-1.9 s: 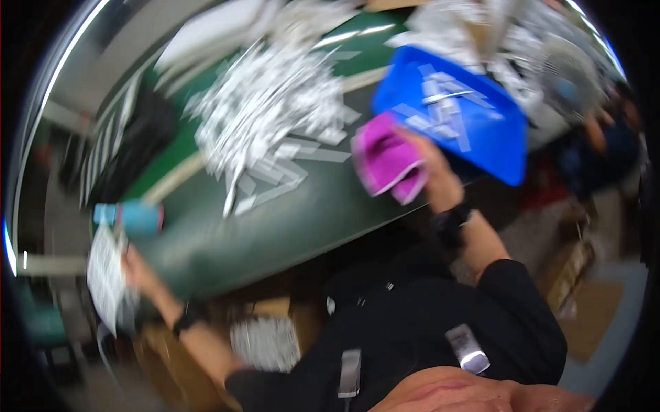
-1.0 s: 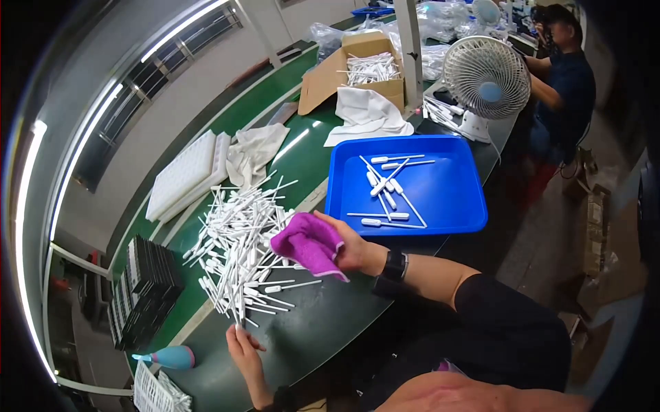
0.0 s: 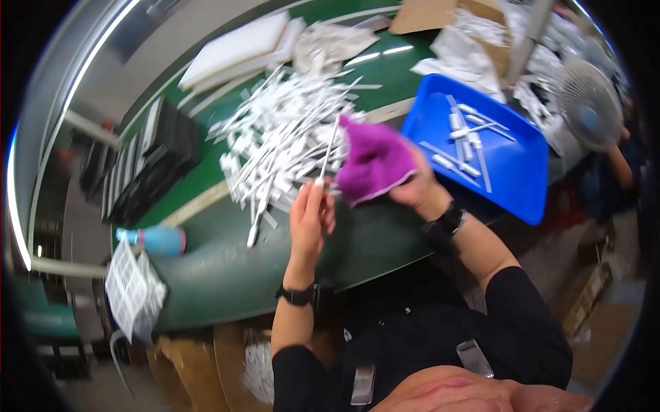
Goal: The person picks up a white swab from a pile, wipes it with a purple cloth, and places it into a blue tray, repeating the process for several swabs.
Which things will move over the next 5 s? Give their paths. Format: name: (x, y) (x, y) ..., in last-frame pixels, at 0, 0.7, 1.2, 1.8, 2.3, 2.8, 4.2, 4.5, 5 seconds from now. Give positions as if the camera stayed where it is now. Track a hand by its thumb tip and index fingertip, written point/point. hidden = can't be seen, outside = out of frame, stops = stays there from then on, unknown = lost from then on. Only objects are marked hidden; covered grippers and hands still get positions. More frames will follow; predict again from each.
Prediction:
purple cloth: (373, 162) (355, 171) (346, 179) (353, 207) (359, 221) (366, 195) (374, 155) (336, 190) (344, 219)
white swab: (327, 160) (342, 168) (324, 176) (301, 176) (429, 140) stops
white swab: (255, 225) (255, 225) (255, 225) (255, 225) (255, 225) (250, 223) (367, 200) (346, 186) (312, 202)
left hand: (320, 187)/(331, 188) (345, 208)/(339, 212) (342, 209)/(344, 218) (256, 166)/(268, 164) (343, 172)/(343, 162) (257, 239)/(253, 241) (368, 217)/(362, 220) (360, 213)/(352, 210) (298, 193)/(310, 193)
right hand: (393, 137)/(368, 133) (354, 162)/(340, 167) (340, 180)/(335, 187) (334, 210)/(337, 218) (351, 188)/(340, 197) (362, 160)/(348, 170) (392, 141)/(377, 140) (352, 171)/(338, 169) (330, 208)/(320, 215)

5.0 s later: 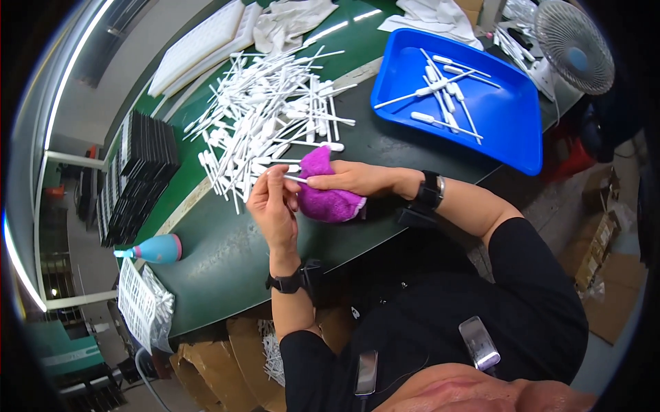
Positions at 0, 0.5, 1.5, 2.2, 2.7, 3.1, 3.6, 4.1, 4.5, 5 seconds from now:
purple cloth: (328, 191) (327, 181) (350, 213) (341, 156) (341, 156) (342, 153) (341, 144) (368, 122) (346, 144) (335, 166)
white swab: (294, 178) (288, 172) (422, 95) stops
white swab: hidden hidden (320, 146) (279, 150) (283, 139) (288, 145) (300, 148) (361, 161) (308, 176) (303, 155)
left hand: (274, 171)/(287, 170) (250, 159)/(262, 161) (317, 152)/(320, 141) (280, 157)/(270, 141) (278, 161)/(289, 141) (286, 166)/(297, 153) (295, 161)/(311, 151) (359, 175)/(366, 186) (307, 166)/(314, 170) (254, 162)/(279, 163)
right hand: (310, 182)/(303, 190) (314, 186)/(324, 185) (325, 190)/(323, 208) (336, 122)/(325, 140) (339, 120)/(327, 136) (342, 118)/(328, 135) (346, 106)/(326, 123) (383, 93)/(359, 101) (337, 136)/(326, 140) (325, 163)/(318, 162)

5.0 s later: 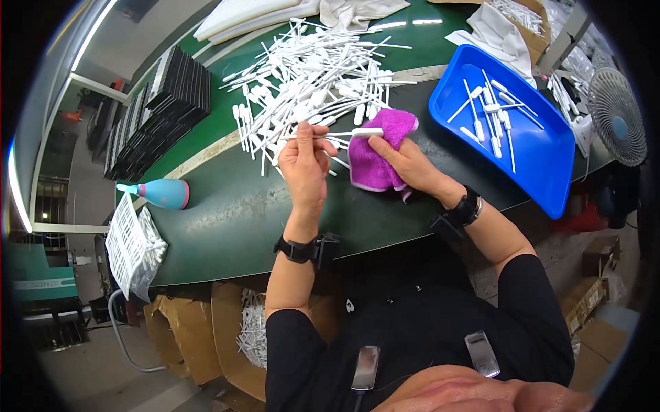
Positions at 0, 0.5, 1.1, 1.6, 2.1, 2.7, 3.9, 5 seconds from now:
purple cloth: (378, 152) (383, 145) (394, 127) (397, 176) (417, 124) (416, 119) (408, 122) (417, 113)
white swab: (349, 133) (357, 145) (376, 197) (431, 136) (477, 84) stops
white swab: hidden hidden hidden hidden (341, 139) (335, 129) (328, 109) (408, 163)
left hand: (299, 125)/(323, 133) (354, 137)/(368, 146) (392, 183)/(385, 208) (465, 73)/(466, 84) (333, 146)/(333, 137) (332, 127)/(339, 125) (326, 135)/(330, 124) (404, 177)/(399, 179)
right hand: (370, 147)/(361, 145) (378, 140)/(371, 148) (387, 109)/(375, 114) (391, 134)/(375, 137) (434, 87)/(417, 84) (428, 86)/(410, 85) (424, 92)/(403, 90) (425, 97)/(412, 92)

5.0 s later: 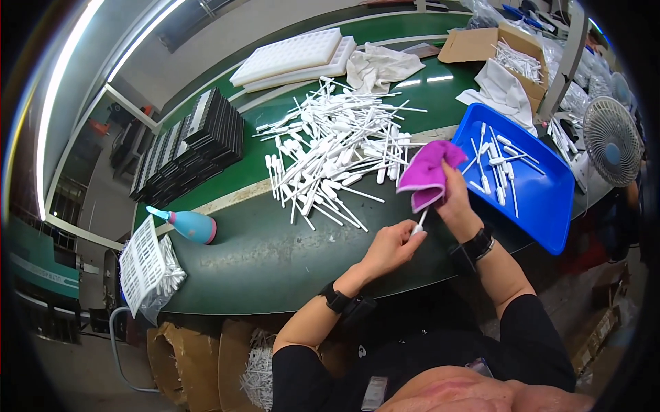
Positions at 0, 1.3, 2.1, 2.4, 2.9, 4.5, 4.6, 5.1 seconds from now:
purple cloth: (430, 173) (400, 211) (416, 230) (409, 200) (416, 192) (399, 187) (400, 186) (398, 224)
white swab: (422, 218) (364, 194) (521, 189) stops
white swab: hidden hidden hidden (342, 186) (346, 177) (401, 182) (400, 181) (376, 197)
left hand: (419, 230)/(414, 233) (337, 188)/(347, 190) (434, 181)/(433, 173) (335, 188)/(335, 183) (347, 178)/(354, 174) (397, 208)/(392, 213) (395, 207)/(390, 212) (372, 186)/(382, 194)
right hand: (437, 157)/(426, 153) (393, 195)/(386, 197) (414, 168)/(398, 174) (414, 164)/(399, 171) (422, 159)/(405, 166) (402, 186)/(394, 184) (405, 183)/(396, 182) (390, 202)/(377, 207)

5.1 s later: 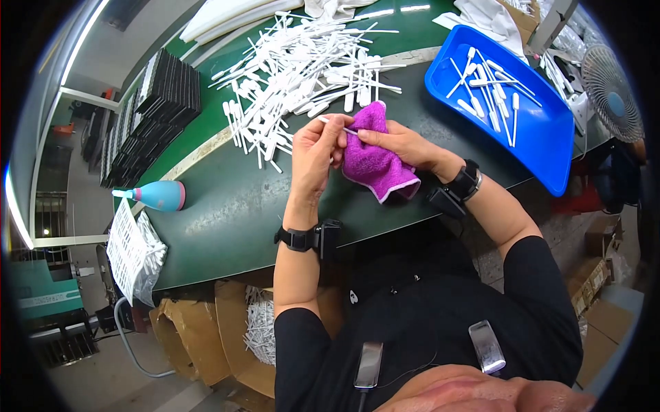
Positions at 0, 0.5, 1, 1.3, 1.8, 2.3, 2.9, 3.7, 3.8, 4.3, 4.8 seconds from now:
purple cloth: (373, 157) (369, 124) (380, 108) (387, 109) (397, 101) (405, 94) (404, 97) (403, 102) (406, 100) (385, 92) (376, 122)
white swab: (345, 129) (320, 122) (331, 81) (337, 50) (465, 76) hidden hidden hidden hidden hidden hidden
white swab: (342, 135) (342, 135) (342, 135) (342, 135) (342, 135) (296, 111) (313, 101) (391, 150) (388, 148) (380, 113) (349, 142)
left hand: (338, 116)/(350, 124) (295, 112)/(308, 118) (302, 60)/(314, 71) (291, 39)/(304, 50) (337, 87)/(333, 83) (303, 120)/(297, 117) (309, 117)/(327, 122) (390, 151)/(391, 173) (386, 149)/(387, 172) (373, 139)/(378, 153) (348, 131)/(355, 152)
right hand: (361, 132)/(347, 139) (369, 144)/(363, 130) (388, 82)/(368, 81) (397, 84)/(378, 87) (410, 72)/(392, 69) (417, 70)/(401, 66) unknown

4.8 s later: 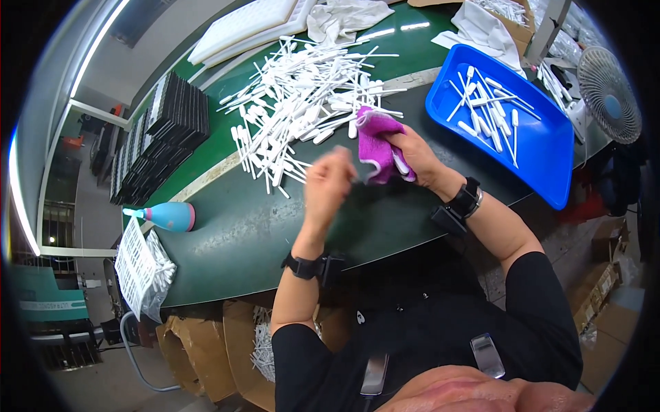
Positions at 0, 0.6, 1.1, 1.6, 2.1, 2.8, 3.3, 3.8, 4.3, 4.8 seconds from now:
purple cloth: (382, 146) (357, 190) (372, 174) (377, 132) (391, 121) (361, 134) (364, 136) (376, 151) (363, 160) (373, 148)
white swab: (356, 167) (325, 159) (408, 113) hidden hidden hidden hidden hidden hidden hidden
white swab: hidden hidden hidden hidden (331, 126) (378, 141) (374, 137) (337, 132) (339, 153) (343, 141)
left hand: (354, 156)/(362, 176) (302, 143)/(319, 151) (399, 128)/(400, 107) (304, 149)/(303, 144) (323, 139)/(311, 137) (383, 148)/(380, 141) (373, 148)/(366, 134) (331, 137)/(342, 136) (338, 146)/(344, 139) (331, 139)/(344, 134)
right hand: (378, 137)/(361, 130) (356, 180)/(339, 180) (356, 161)/(343, 157) (380, 124)/(366, 128) (395, 108)/(378, 110) (374, 132)/(361, 129) (378, 130)/(365, 120) (373, 143)/(358, 139) (371, 158)/(355, 150) (373, 137)/(359, 141)

